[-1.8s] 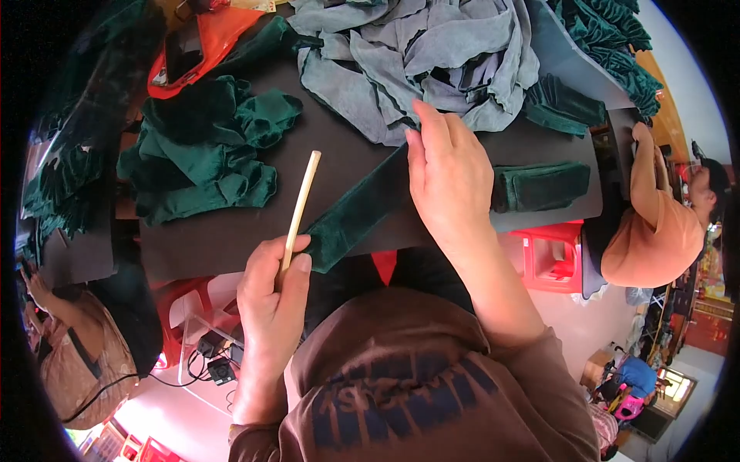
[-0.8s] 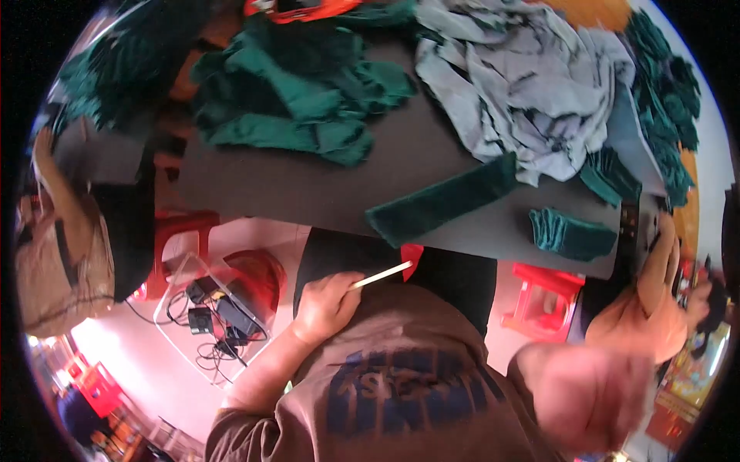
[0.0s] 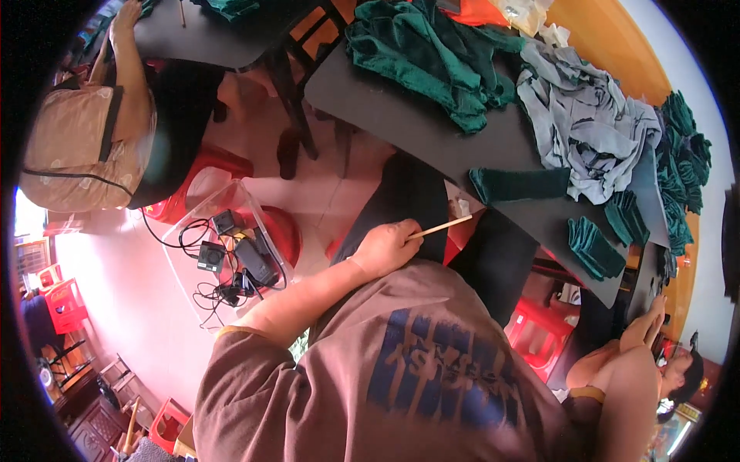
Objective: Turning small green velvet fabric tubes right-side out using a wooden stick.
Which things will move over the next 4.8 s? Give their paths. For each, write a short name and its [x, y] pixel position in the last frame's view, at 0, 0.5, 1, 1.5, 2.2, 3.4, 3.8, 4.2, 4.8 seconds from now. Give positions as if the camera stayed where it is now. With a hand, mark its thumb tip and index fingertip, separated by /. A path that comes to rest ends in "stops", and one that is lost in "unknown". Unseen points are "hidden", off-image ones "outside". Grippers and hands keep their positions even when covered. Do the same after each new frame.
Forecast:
wooden stick: [425, 232] [427, 232] [424, 237] [409, 232] [401, 240] [444, 128] [500, 160] [506, 174] [508, 154]
green velvet fabric tube: hidden hidden hidden hidden hidden [468, 152] [531, 193] [537, 227] [540, 209]
left hand: [419, 240]/[415, 236] [420, 242]/[416, 238] [418, 246]/[412, 239] [402, 244]/[396, 238] [394, 248]/[390, 242] [425, 120]/[459, 142] [517, 204]/[515, 188] [525, 220]/[513, 200] [535, 222]/[512, 178]
right hand: [628, 420]/[643, 395] [646, 394]/[662, 366] [661, 370]/[671, 350] [662, 344]/[669, 327] [499, 95]/[508, 74] [512, 240]/[487, 222] [536, 230]/[528, 217] [556, 231]/[547, 236] [566, 235]/[565, 229]

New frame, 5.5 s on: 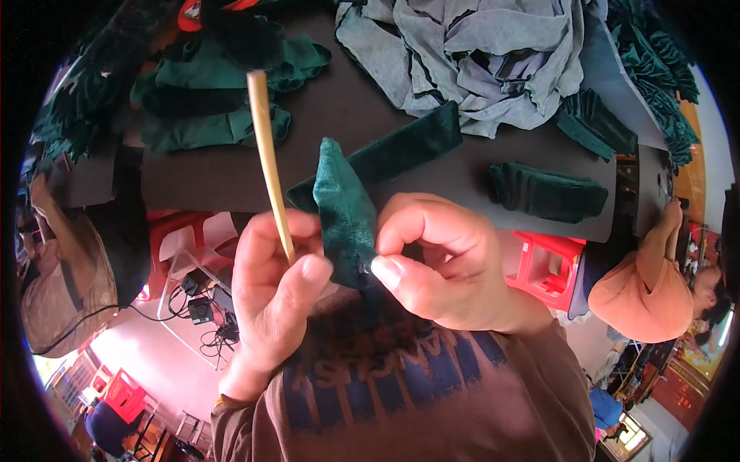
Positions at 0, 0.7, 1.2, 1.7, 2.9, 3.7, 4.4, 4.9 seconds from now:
wooden stick: [277, 208] [327, 267] [312, 272] [321, 291] hidden hidden hidden hidden
green velvet fabric tube: [348, 231] [362, 155] [324, 231] [346, 243] [355, 243] [362, 253] stops
left hand: [317, 260]/[304, 222] [315, 291]/[326, 281] [305, 280]/[324, 291] [313, 298]/[344, 300] [311, 290]/[334, 289] [317, 294]/[331, 296] [327, 297]/[328, 298] [325, 299]/[330, 294]
right hand: [375, 267]/[388, 265] [385, 222]/[401, 213] [336, 288]/[349, 274] [358, 256]/[340, 234] [367, 236]/[385, 204] [347, 265]/[345, 231] [331, 270]/[343, 248] [331, 274]/[324, 235]

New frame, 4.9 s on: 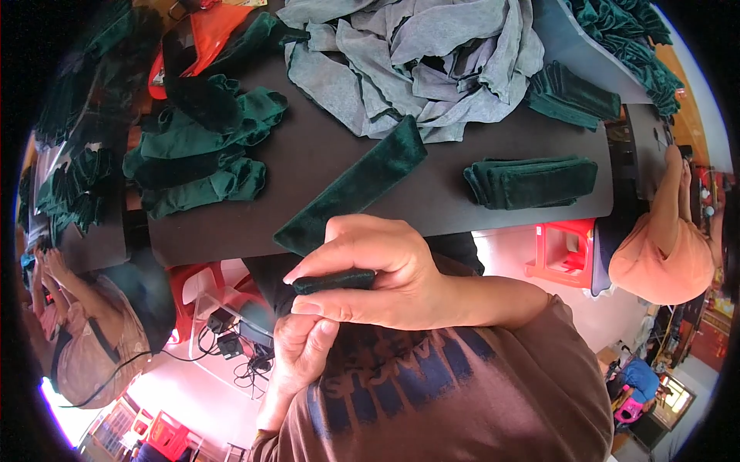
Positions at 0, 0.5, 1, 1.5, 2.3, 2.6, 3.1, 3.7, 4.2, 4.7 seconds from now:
green velvet fabric tube: [335, 282] [344, 276] [310, 287] [336, 282] [361, 279] [359, 282] [362, 290] [358, 290] [357, 276] [358, 293]
left hand: [328, 323]/[334, 317] [335, 322]/[342, 313] [295, 321]/[316, 308] [330, 324]/[340, 316] [332, 327]/[347, 314] [335, 324]/[345, 313] [340, 327]/[349, 315] [340, 315]/[336, 307] [349, 308]/[348, 307] [333, 326]/[350, 335]
right hand: [314, 306]/[300, 275] [319, 301]/[304, 271] [348, 380]/[337, 376] [340, 315]/[360, 286] [344, 314]/[354, 307] [357, 301]/[354, 277] [377, 294]/[331, 258] [352, 309]/[323, 274] [356, 285]/[333, 248] [362, 301]/[321, 265]

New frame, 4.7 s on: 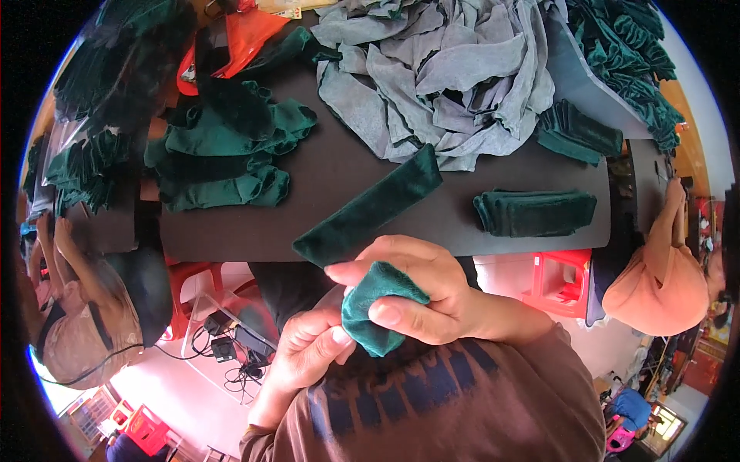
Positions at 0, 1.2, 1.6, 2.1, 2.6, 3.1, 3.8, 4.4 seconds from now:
wooden stick: hidden hidden hidden hidden hidden [338, 322] [279, 280] [290, 179]
green velvet fabric tube: [376, 303] [380, 304] [380, 307] [382, 305] [380, 311] [378, 303] [443, 267] [439, 297]
left hand: [344, 334]/[357, 345] [355, 336]/[362, 299] [357, 335]/[359, 321] [353, 337]/[356, 327] [355, 335]/[355, 331] [344, 327]/[343, 326] [278, 294]/[277, 287] [293, 184]/[292, 167]
right hand: [378, 310]/[342, 274] [358, 328]/[339, 316] [358, 339]/[341, 318] [368, 333]/[340, 304] [363, 337]/[329, 285] [370, 321]/[337, 286] [469, 254]/[410, 243] [477, 248]/[409, 276]

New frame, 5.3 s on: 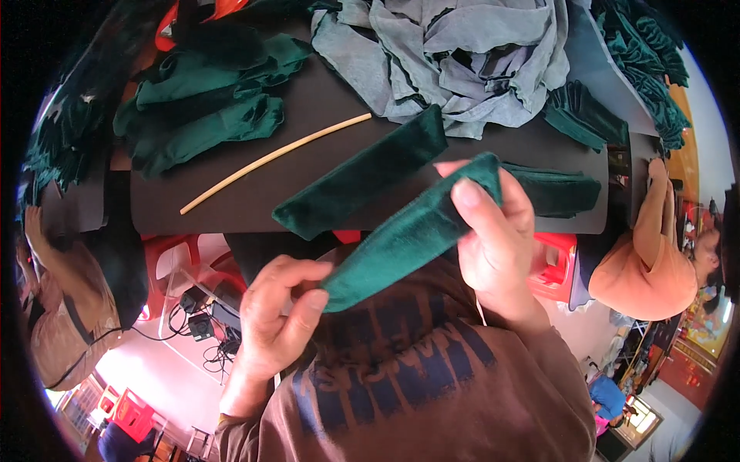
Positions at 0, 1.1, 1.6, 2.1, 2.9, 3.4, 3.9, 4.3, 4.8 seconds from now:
wooden stick: [271, 156] [271, 156] [271, 156] [263, 163] [228, 200] [193, 263] [254, 231] [282, 232] [275, 219]
green velvet fabric tube: [410, 237] [356, 185] [349, 185] stops
green velvet fabric tube: [222, 46] [222, 46] [222, 46] [222, 46] [214, 58] [343, 225] [352, 240] [365, 257] [356, 254]
left hand: [321, 294]/[320, 269] [288, 206]/[277, 187] [259, 188]/[250, 174] [266, 169]/[260, 164] [228, 210]/[225, 193] [212, 288]/[221, 248] [306, 266]/[310, 239] [326, 261]/[331, 250] [326, 253]/[326, 232]
right hand: [465, 190]/[446, 169] [370, 176]/[383, 119] [379, 169]/[389, 122] [333, 151]/[335, 103] [247, 25]/[240, 52] [439, 144]/[382, 157] [470, 195]/[387, 195] [397, 250]/[380, 256] [383, 243]/[410, 267]

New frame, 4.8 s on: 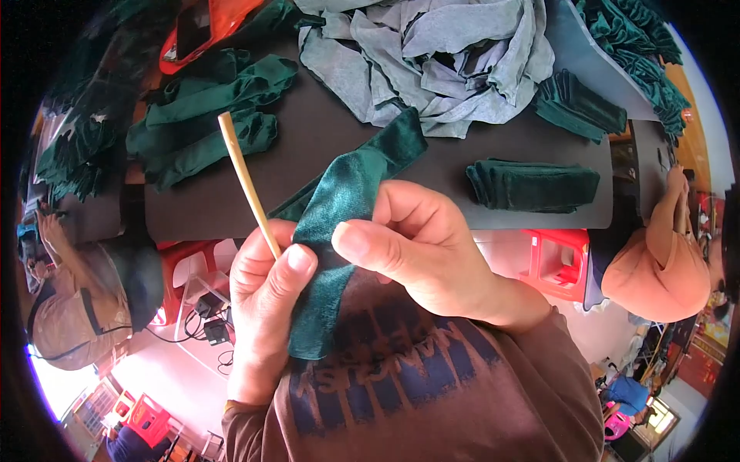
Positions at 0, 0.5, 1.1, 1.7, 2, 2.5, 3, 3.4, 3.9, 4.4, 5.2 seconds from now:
wooden stick: [261, 219] [344, 328] [302, 240] [275, 238] [250, 253] [278, 240] [271, 237] [264, 227] [268, 232] [261, 241] [245, 240]
green velvet fabric tube: [328, 248] [343, 200] [328, 217] [334, 241] [356, 198] [328, 222] [326, 226] [322, 251] [328, 254] [326, 254] [362, 213]
left hand: [303, 248]/[307, 230] [353, 364]/[368, 294] [355, 293]/[338, 237] [302, 260]/[310, 241] [311, 276]/[301, 250] [321, 270]/[309, 260] [321, 273]/[304, 259] [297, 246]/[309, 239] [304, 243]/[307, 232] [289, 244]/[291, 231] [295, 253]/[295, 236]
right hand: [346, 236]/[379, 259] [369, 202]/[357, 215] [351, 211]/[327, 210] [375, 217]/[365, 232] [380, 213]/[389, 226] [335, 278]/[344, 269] [338, 274]/[348, 271] [343, 269]/[345, 275] [334, 293]/[348, 286] [350, 292]/[358, 285] [380, 224]/[329, 218]

